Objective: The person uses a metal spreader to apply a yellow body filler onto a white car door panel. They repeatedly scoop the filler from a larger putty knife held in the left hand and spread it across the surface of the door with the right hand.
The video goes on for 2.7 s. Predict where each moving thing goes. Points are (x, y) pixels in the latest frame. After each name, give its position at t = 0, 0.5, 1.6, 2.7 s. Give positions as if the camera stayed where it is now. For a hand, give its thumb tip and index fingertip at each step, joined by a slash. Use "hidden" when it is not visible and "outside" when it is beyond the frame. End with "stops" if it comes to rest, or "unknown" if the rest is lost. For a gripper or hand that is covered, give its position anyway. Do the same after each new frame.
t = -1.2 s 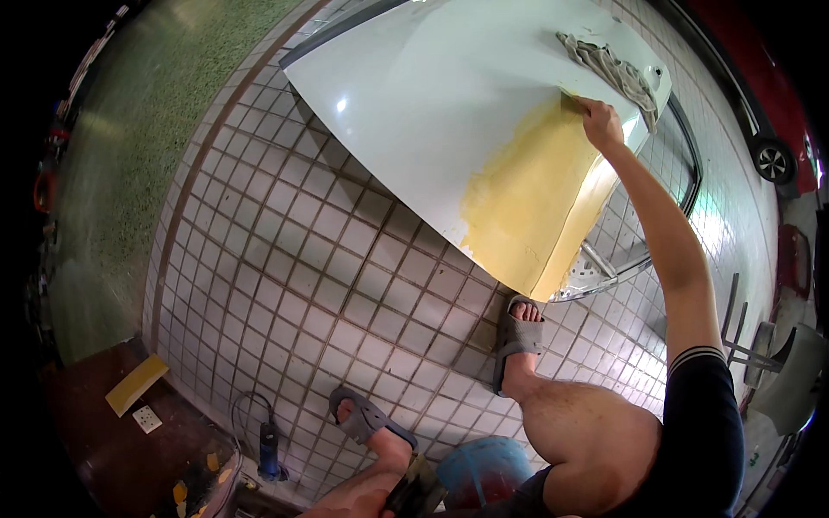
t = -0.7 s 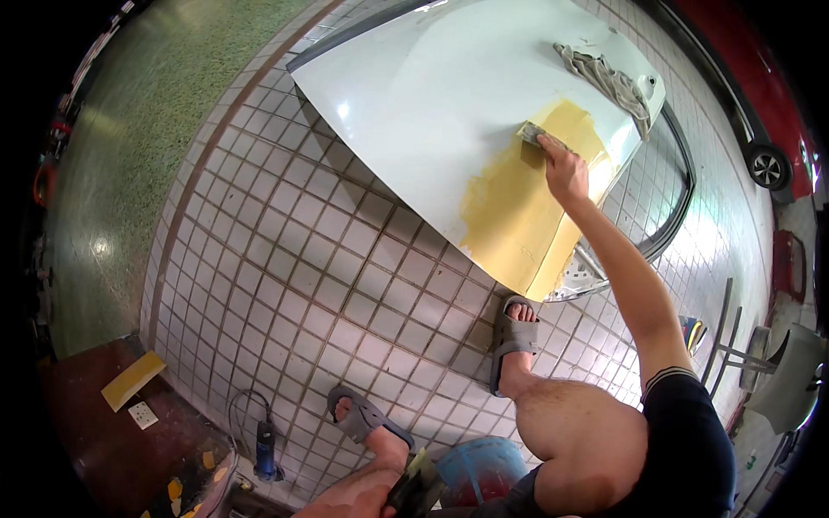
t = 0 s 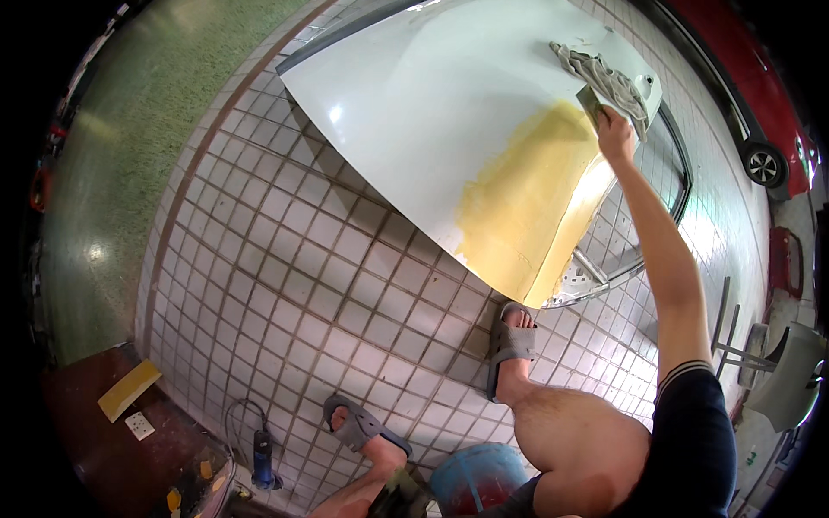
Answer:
left hand: (410, 517)/(407, 480) (400, 509)/(397, 467) (413, 517)/(408, 480) (411, 517)/(405, 478)

